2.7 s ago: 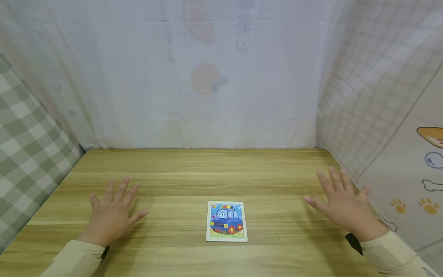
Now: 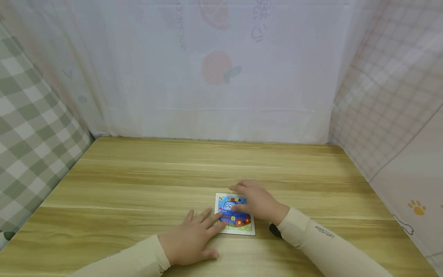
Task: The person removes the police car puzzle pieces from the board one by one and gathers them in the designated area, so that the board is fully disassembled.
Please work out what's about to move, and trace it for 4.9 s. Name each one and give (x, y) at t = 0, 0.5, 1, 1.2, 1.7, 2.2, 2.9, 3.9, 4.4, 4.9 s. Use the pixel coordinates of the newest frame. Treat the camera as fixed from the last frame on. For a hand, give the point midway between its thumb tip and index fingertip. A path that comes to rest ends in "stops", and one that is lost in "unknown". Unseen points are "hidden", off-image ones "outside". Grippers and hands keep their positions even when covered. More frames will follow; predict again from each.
blue corner puzzle piece with yellow mark: (223, 201) (223, 201) (223, 201) (223, 200) (224, 200) (223, 199) (224, 198) (237, 191) (268, 194) (275, 199)
right hand: (235, 200) (228, 204) (226, 205) (226, 204) (226, 204) (225, 204) (227, 201) (240, 189) (269, 192) (276, 198)

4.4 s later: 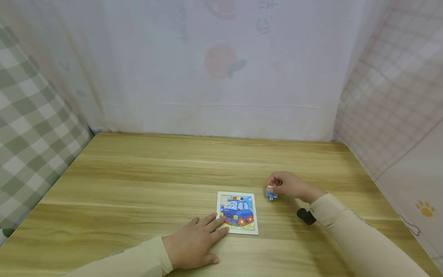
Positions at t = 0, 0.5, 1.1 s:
blue corner puzzle piece with yellow mark: (271, 193) (278, 198) (279, 202)
right hand: (272, 191) (280, 197) (275, 195)

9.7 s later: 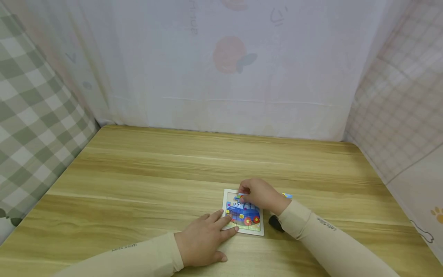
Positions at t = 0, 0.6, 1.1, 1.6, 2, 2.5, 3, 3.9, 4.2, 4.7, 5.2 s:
puzzle piece with red and yellow siren: (241, 197) (240, 196) (241, 197) (240, 198) (240, 199) (239, 197) (261, 180) (299, 194) (304, 199) (308, 201) (309, 201)
right hand: (245, 200) (245, 200) (247, 202) (246, 203) (246, 203) (244, 202) (264, 186) (302, 195) (307, 201) (310, 202) (296, 194)

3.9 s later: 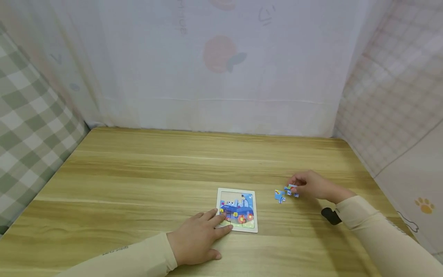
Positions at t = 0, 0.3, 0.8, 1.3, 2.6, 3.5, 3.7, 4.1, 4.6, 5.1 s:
puzzle piece with red and yellow siren: (291, 191) (296, 195) (300, 197) stops
right hand: (294, 191) (299, 197) (302, 198) (289, 190) (250, 203) (248, 203) stops

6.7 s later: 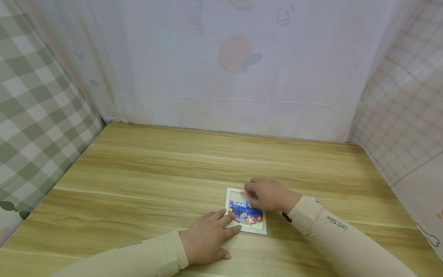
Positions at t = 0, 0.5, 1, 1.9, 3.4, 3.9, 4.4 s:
blue corner puzzle piece with car window: (255, 197) (256, 196) (258, 197) (262, 197) (332, 203) (334, 204) hidden
right hand: (257, 201) (258, 199) (259, 201) (263, 199) (334, 201) (336, 203) (308, 192)

